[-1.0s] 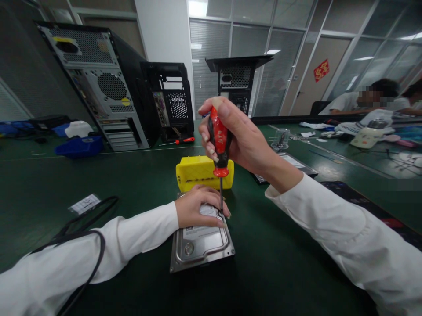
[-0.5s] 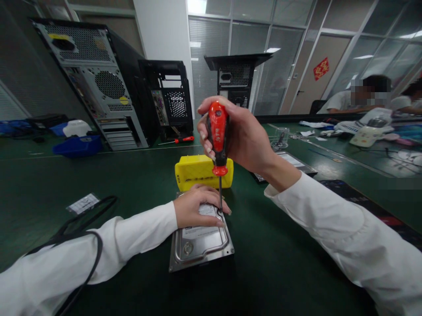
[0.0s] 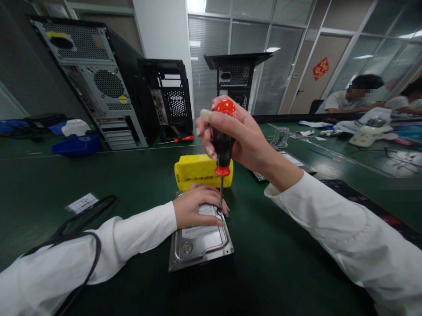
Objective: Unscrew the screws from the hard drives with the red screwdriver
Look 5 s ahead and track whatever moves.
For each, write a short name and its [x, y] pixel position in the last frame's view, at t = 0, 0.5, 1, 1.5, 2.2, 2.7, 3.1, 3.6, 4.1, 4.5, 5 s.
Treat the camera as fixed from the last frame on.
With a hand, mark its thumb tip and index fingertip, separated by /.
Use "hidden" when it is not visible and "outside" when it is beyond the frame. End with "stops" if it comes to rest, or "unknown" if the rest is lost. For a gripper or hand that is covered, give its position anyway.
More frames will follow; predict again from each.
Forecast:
right hand: [209, 113]/[212, 112] [219, 99]/[206, 116] [233, 86]/[204, 113] [212, 103]/[215, 116] [213, 103]/[214, 121] [217, 100]/[208, 116] [229, 91]/[206, 108] [218, 104]/[212, 108] [212, 109]/[216, 113] [220, 95]/[192, 106] [207, 109]/[219, 112]

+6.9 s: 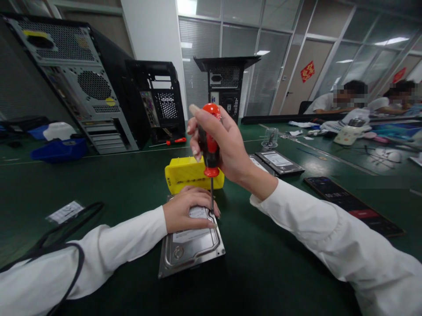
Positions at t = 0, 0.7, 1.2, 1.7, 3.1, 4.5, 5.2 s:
right hand: [199, 111]/[204, 120] [198, 107]/[203, 125] [197, 109]/[201, 125] [213, 98]/[188, 121] [195, 104]/[180, 122] [202, 102]/[203, 127] [205, 96]/[198, 125]

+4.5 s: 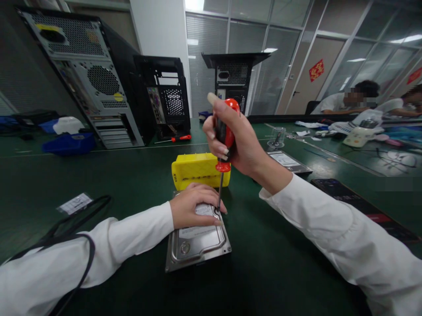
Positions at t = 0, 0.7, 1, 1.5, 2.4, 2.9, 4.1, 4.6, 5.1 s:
red and black screwdriver: [226, 146] [223, 147] [221, 148] [222, 148] [221, 147] [225, 146] [258, 166] [251, 147] [254, 148]
left hand: [221, 226]/[226, 214] [221, 226]/[226, 215] [221, 226]/[226, 214] [221, 226]/[226, 215] [221, 227]/[225, 215] [221, 226]/[226, 215] [215, 219]/[226, 211] [211, 218]/[224, 210] [210, 219]/[222, 210]
right hand: [219, 94]/[216, 122] [222, 88]/[212, 119] [220, 90]/[205, 116] [204, 106]/[211, 124] [207, 110]/[211, 125] [204, 122]/[216, 128] [238, 134]/[248, 144] [245, 104]/[252, 120] [250, 99]/[255, 120]

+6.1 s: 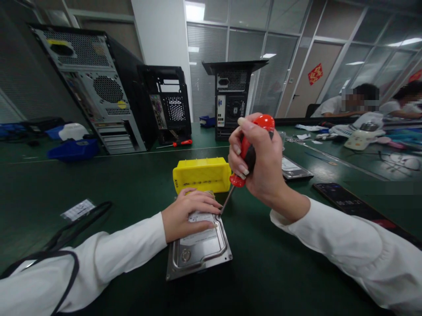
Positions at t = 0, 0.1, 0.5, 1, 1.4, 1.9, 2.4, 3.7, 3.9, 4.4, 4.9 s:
red and black screwdriver: [247, 162] [245, 161] [236, 159] [229, 157] [229, 155] [228, 156] [226, 156] [219, 159] [220, 158] [219, 159] [214, 157]
left hand: [213, 226]/[222, 216] [215, 227]/[222, 216] [217, 226]/[224, 217] [224, 221]/[223, 217] [225, 220]/[224, 218] [224, 219]/[223, 218] [225, 221]/[225, 218] [223, 229]/[225, 217] stops
right hand: [252, 114]/[247, 132] [248, 115]/[245, 132] [228, 116]/[232, 130] [229, 105]/[224, 127] [229, 105]/[224, 125] [230, 104]/[225, 126] [228, 106]/[217, 126] [217, 116]/[218, 129] [219, 113]/[215, 123] [215, 114]/[211, 121] [214, 116]/[208, 125]

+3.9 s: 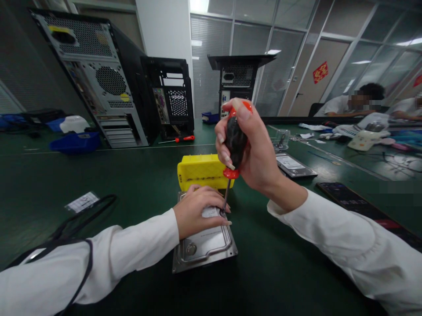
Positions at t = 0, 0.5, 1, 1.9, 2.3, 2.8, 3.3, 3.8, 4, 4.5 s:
red and black screwdriver: [235, 151] [234, 151] [228, 150] [229, 150] [227, 150] [229, 148] [226, 148] [223, 149] stops
left hand: [229, 225]/[231, 215] [230, 225]/[230, 215] [230, 224]/[230, 216] [231, 224]/[230, 216] [230, 224]/[230, 216] [231, 225]/[231, 217] [230, 224]/[231, 217] [230, 223]/[231, 215] [230, 224]/[231, 215] [226, 211]/[233, 196]
right hand: [239, 102]/[230, 114] [234, 103]/[227, 112] [232, 107]/[222, 117] [238, 103]/[216, 109] [227, 109]/[222, 115] [219, 113]/[226, 117] [225, 106]/[217, 116] [234, 94]/[201, 111] [224, 101]/[208, 119] [231, 96]/[202, 115]

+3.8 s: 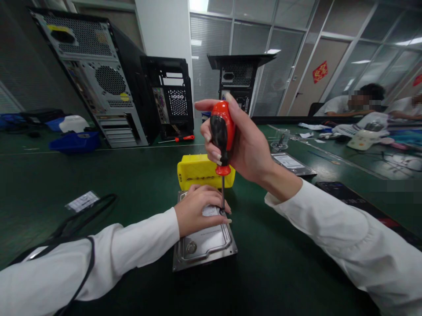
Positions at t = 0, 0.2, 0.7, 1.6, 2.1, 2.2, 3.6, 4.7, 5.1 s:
red and black screwdriver: [223, 148] [221, 149] [221, 149] [227, 149] [228, 149] [227, 149] [233, 147] [238, 148] [229, 147]
left hand: [229, 222]/[231, 214] [229, 223]/[231, 214] [226, 210]/[233, 195] [220, 211]/[233, 209] [218, 198]/[232, 205] [217, 197]/[232, 204] [205, 178]/[223, 188] [212, 196]/[221, 189] [212, 197]/[219, 190]
right hand: [233, 94]/[201, 111] [223, 101]/[208, 119] [231, 96]/[201, 115] [237, 95]/[210, 116] [232, 101]/[216, 116] [235, 98]/[210, 112] [248, 93]/[218, 113] [229, 105]/[229, 117] [232, 102]/[221, 118]

